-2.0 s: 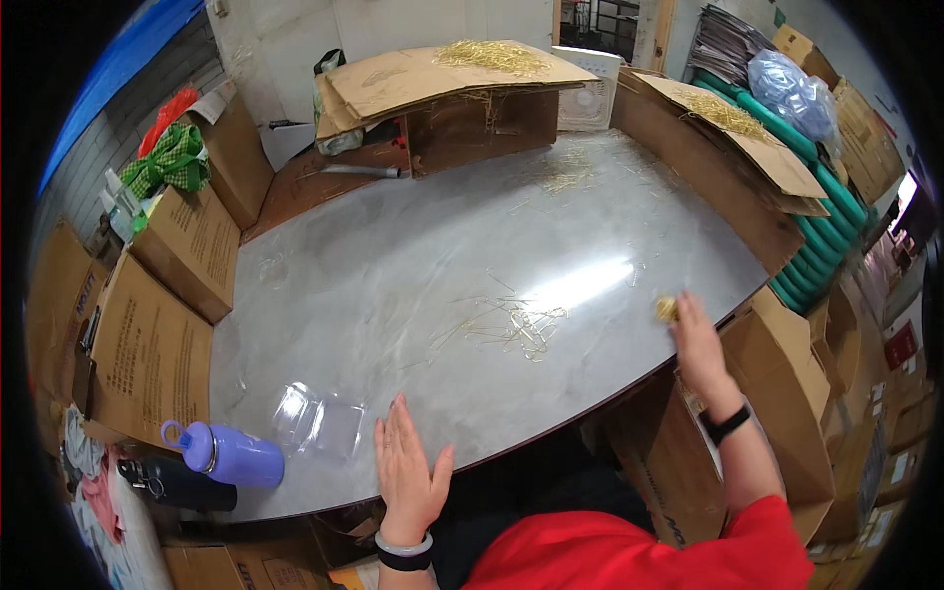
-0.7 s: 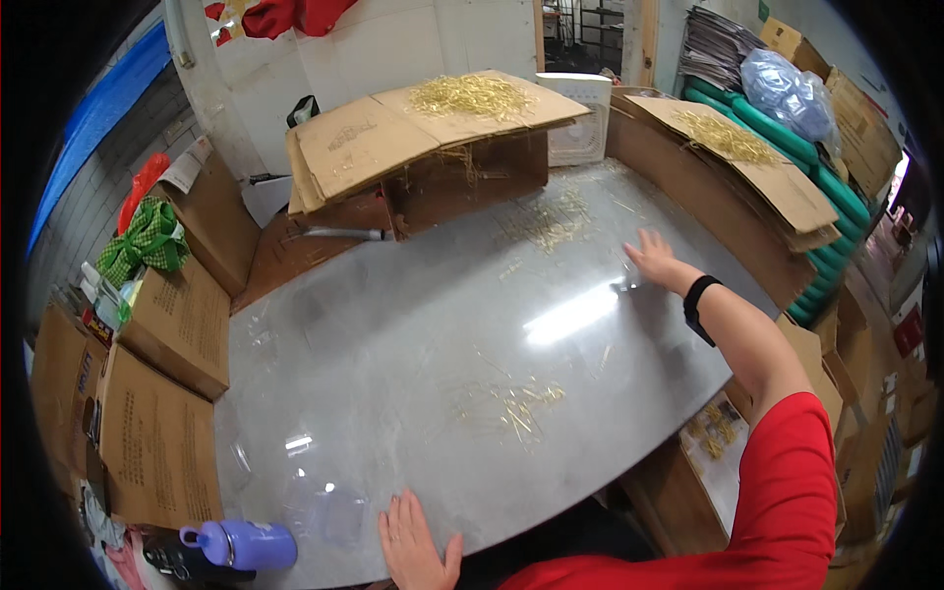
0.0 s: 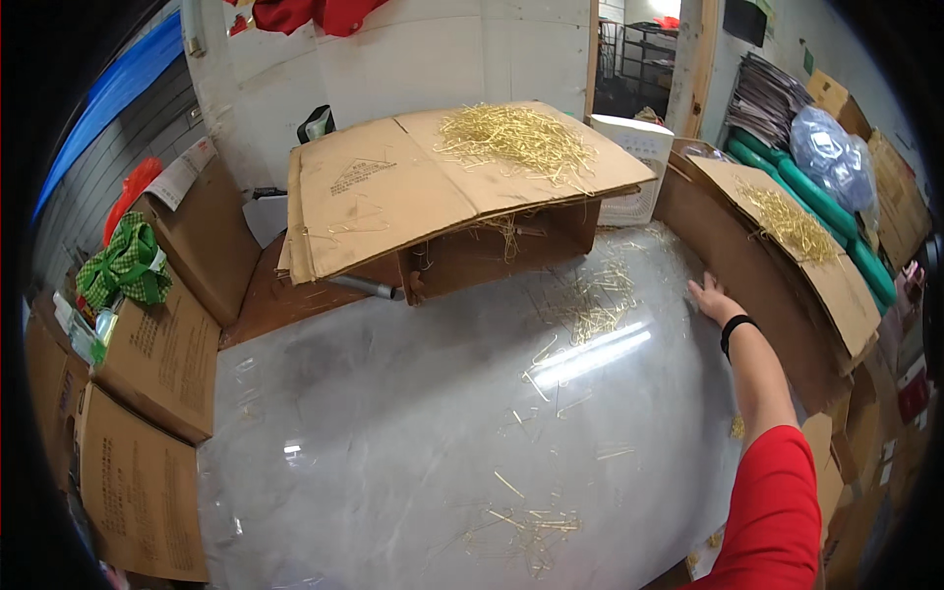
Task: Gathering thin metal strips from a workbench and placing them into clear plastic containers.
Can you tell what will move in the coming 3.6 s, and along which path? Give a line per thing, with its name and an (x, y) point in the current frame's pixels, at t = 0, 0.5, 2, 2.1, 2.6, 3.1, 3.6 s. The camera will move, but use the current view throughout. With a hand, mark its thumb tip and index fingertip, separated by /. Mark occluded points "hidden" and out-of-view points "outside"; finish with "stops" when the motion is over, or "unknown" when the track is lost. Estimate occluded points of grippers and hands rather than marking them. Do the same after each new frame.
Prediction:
loose pile of thin gold metal strips: (593, 307) (584, 321) (592, 380) (592, 380) (592, 385) (603, 399) (526, 442)
right hand: (687, 284)/(703, 273) (604, 343)/(613, 314) (652, 290)/(671, 275) (633, 285)/(652, 266) (605, 333)/(622, 307) (666, 296)/(681, 287) (525, 440)/(505, 399)

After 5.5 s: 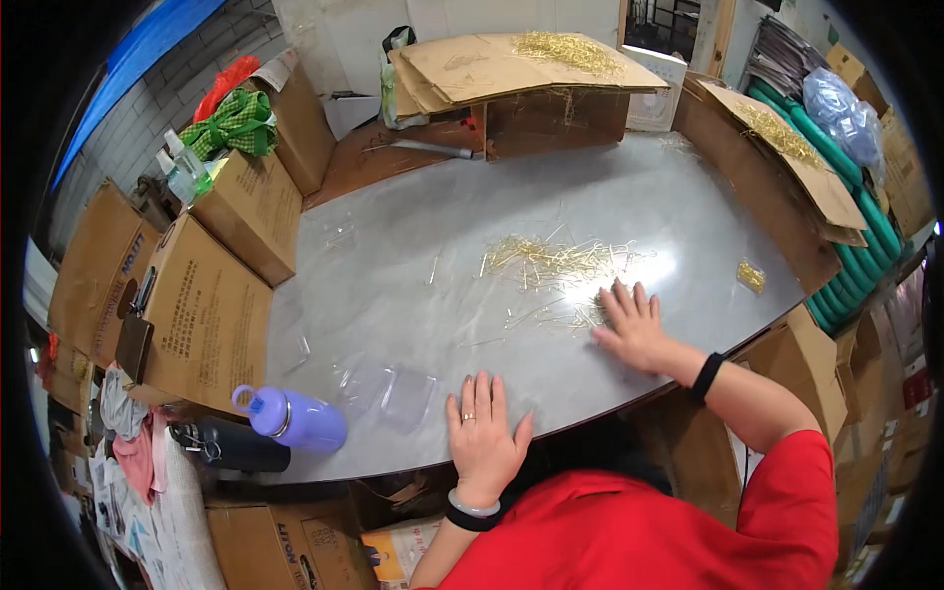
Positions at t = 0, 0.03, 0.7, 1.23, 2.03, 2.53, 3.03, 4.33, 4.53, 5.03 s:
bunch of thin gold metal strips: (590, 313) (585, 312) (549, 334) (555, 340) (538, 358) (546, 345) (545, 362) (546, 381) (552, 377) (537, 390)
left hand: (524, 417)/(493, 382) (524, 417)/(493, 381) (524, 421)/(492, 380) (545, 420)/(519, 372) (553, 410)/(537, 368) (552, 413)/(511, 367) (549, 411)/(533, 371) (538, 409)/(527, 373) (535, 409)/(519, 371) (505, 427)/(481, 390)
right hand: (594, 328)/(606, 287) (589, 339)/(599, 296) (568, 387)/(550, 364) (578, 376)/(567, 354) (584, 375)/(568, 357) (567, 367)/(564, 329) (570, 379)/(565, 343) (578, 404)/(561, 360) (571, 412)/(578, 339) (563, 416)/(554, 364)

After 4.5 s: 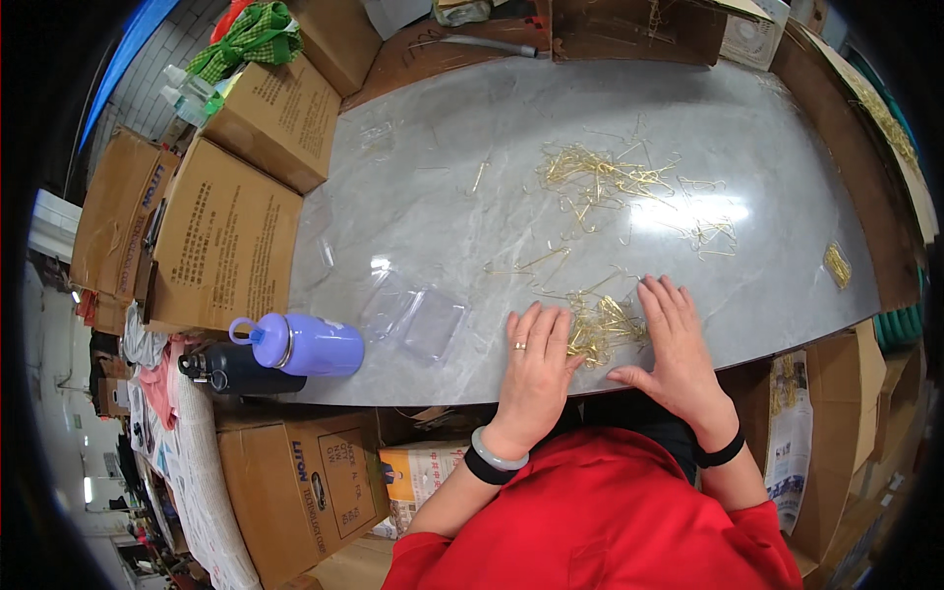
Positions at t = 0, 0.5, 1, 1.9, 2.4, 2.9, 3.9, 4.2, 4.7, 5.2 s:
bunch of thin gold metal strips: (600, 327) (580, 338) (584, 326) (598, 331) (598, 322) (600, 338) (590, 344) (584, 345) (575, 345) (572, 350)
left hand: (575, 357)/(564, 311) (537, 372)/(516, 327) (552, 381)/(552, 324) (601, 359)/(590, 303) (595, 358)/(583, 306) (586, 356)/(574, 305) (560, 352)/(581, 310) (571, 376)/(570, 309) (566, 374)/(538, 303) (572, 376)/(547, 311)
right hand: (614, 370)/(639, 287) (604, 372)/(607, 310) (603, 350)/(604, 305) (618, 339)/(609, 306) (633, 347)/(629, 321) (625, 367)/(617, 299) (604, 375)/(592, 330) (605, 367)/(598, 326) (604, 361)/(595, 326) (592, 369)/(579, 326)

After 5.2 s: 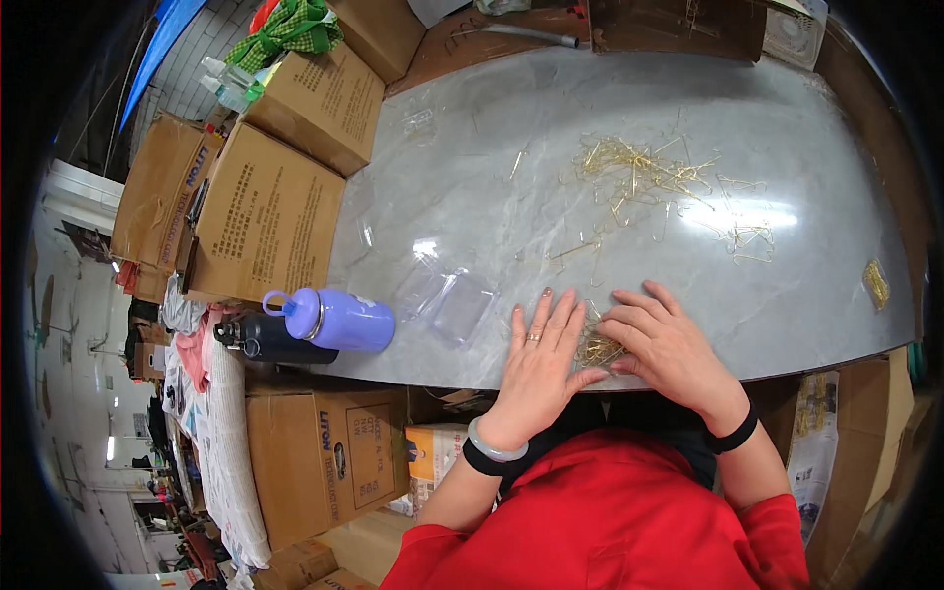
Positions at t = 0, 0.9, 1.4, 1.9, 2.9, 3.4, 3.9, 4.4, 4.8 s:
bunch of thin gold metal strips: (597, 345) (633, 334) (628, 333) (635, 331) (611, 346) (609, 334) (609, 341) (618, 330) (619, 340)
left hand: (596, 372)/(575, 303) (626, 374)/(624, 311) (622, 371)/(614, 306) (621, 370)/(616, 303) (611, 369)/(601, 293) (612, 373)/(586, 290) (599, 369)/(595, 321) (601, 351)/(600, 307) (604, 359)/(605, 307)
right hand: (616, 366)/(604, 322) (677, 349)/(664, 334) (640, 359)/(637, 292) (676, 338)/(679, 291) (624, 371)/(617, 311) (628, 361)/(623, 314) (615, 376)/(614, 325) (622, 354)/(626, 305) (621, 374)/(616, 316)

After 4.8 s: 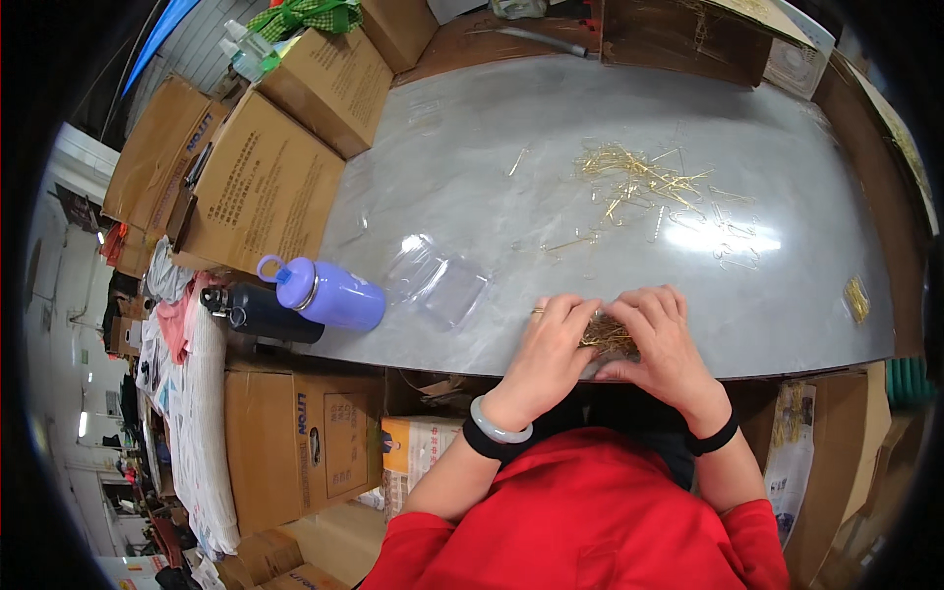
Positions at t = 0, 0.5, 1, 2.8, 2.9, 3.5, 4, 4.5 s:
bunch of thin gold metal strips: (608, 335) (637, 343) (616, 327) (617, 333) (614, 335) (631, 332) (636, 340) (631, 341)
left hand: (592, 353)/(596, 302) (627, 389)/(629, 308) (603, 350)/(611, 301) (612, 363)/(610, 297) (611, 362)/(611, 295) (615, 357)/(625, 302) (623, 361)/(621, 301) (627, 363)/(621, 301)
right hand: (608, 369)/(608, 309) (656, 373)/(672, 327) (609, 370)/(631, 306) (648, 325)/(643, 298) (633, 315)/(623, 290) (644, 306)/(635, 291) (670, 322)/(672, 306) (660, 340)/(656, 322)

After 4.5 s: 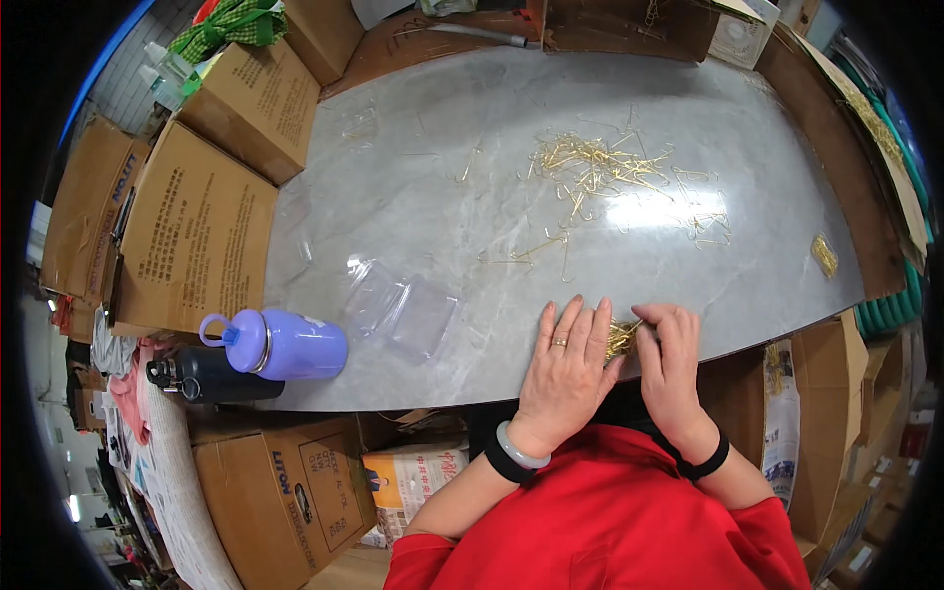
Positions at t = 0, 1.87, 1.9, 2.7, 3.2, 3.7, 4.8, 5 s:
bunch of thin gold metal strips: (619, 338) (585, 327) (586, 327) (591, 324) (625, 307) stops
clear plastic container: (423, 319) (423, 319) (423, 319) (421, 316) (519, 320) (514, 329) (530, 371) (533, 365)
clear plastic container: hidden hidden hidden hidden (520, 321) (514, 331) (457, 322) (457, 322)
left hand: (616, 359)/(604, 299) (572, 363)/(568, 313) (573, 363)/(568, 312) (420, 352)/(384, 325) (516, 355)/(484, 311) (487, 358)/(481, 322) (527, 383)/(503, 329) (536, 386)/(512, 336)
right hand: (647, 330)/(641, 313) (604, 357)/(602, 317) (606, 358)/(603, 317) (623, 335)/(607, 309) (559, 358)/(560, 330) (521, 347)/(511, 347) (568, 340)/(538, 355) (567, 351)/(545, 358)

